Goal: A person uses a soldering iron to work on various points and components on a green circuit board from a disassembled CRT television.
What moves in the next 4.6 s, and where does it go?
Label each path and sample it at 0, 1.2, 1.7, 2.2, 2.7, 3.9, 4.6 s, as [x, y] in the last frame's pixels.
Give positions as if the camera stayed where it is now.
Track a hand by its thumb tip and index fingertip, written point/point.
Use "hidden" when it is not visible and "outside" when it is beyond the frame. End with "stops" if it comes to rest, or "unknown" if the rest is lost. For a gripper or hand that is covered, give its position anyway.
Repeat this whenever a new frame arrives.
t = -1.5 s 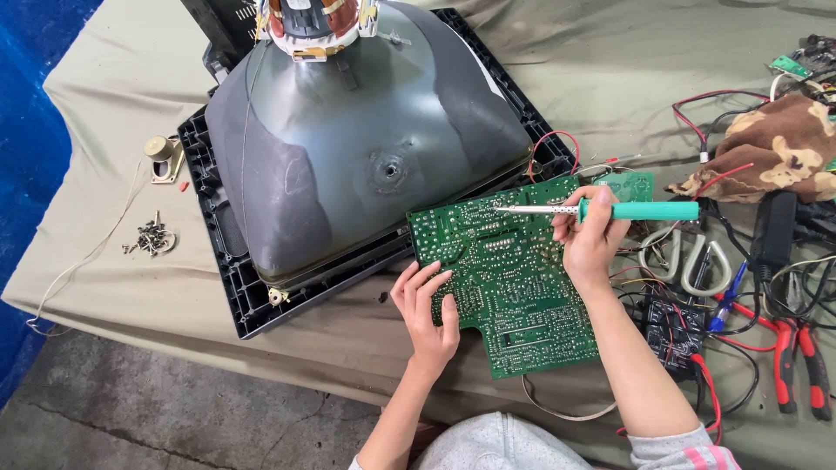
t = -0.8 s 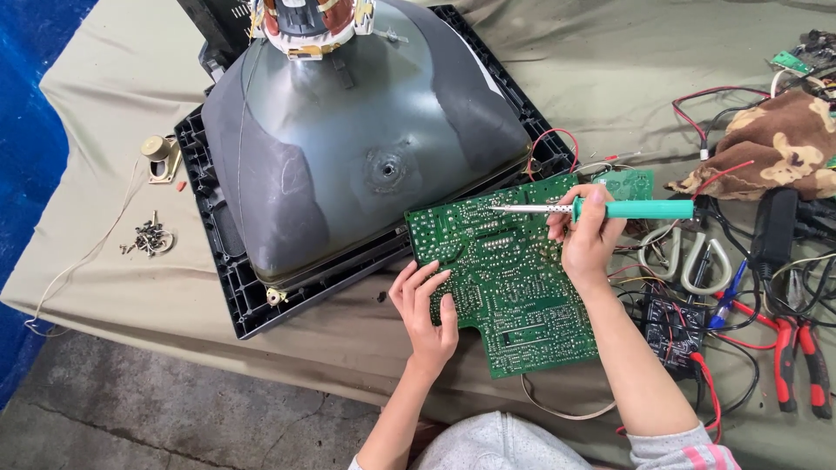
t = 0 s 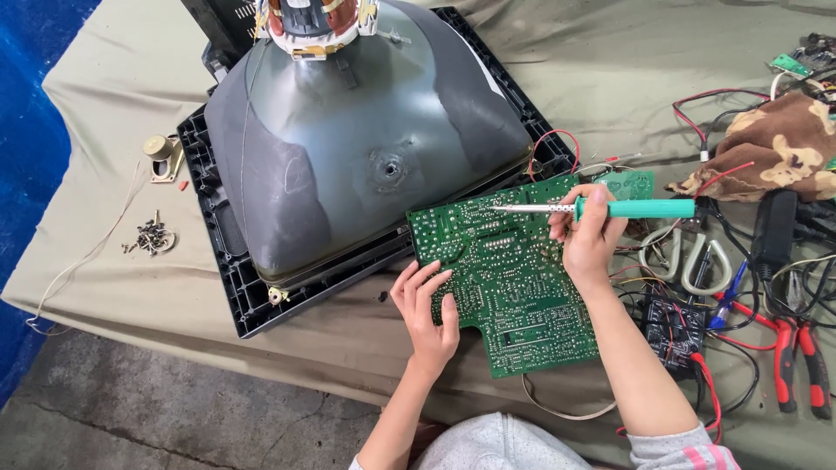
green-handled soldering iron: [592, 209] [594, 208] [606, 211] stops
right hand: [601, 190]/[565, 202] [602, 189]/[565, 202] [618, 192]/[577, 202] stops

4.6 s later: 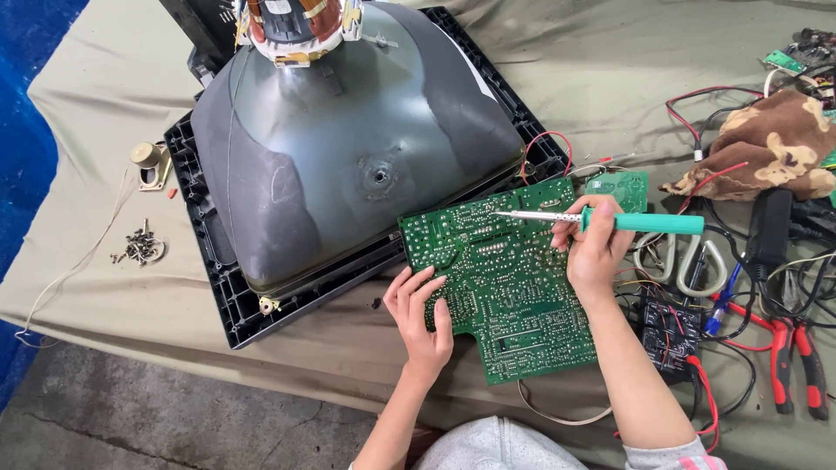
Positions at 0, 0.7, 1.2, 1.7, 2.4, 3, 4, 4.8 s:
green-handled soldering iron: [598, 219] [599, 219] [597, 221] [600, 220] [598, 220] [598, 221] [614, 234] [647, 312]
right hand: [608, 202]/[571, 211] [609, 202]/[572, 211] [607, 203]/[571, 212] [612, 203]/[573, 211] [610, 205]/[571, 212] [610, 204]/[572, 212] [626, 214]/[587, 224] [674, 299]/[620, 302]

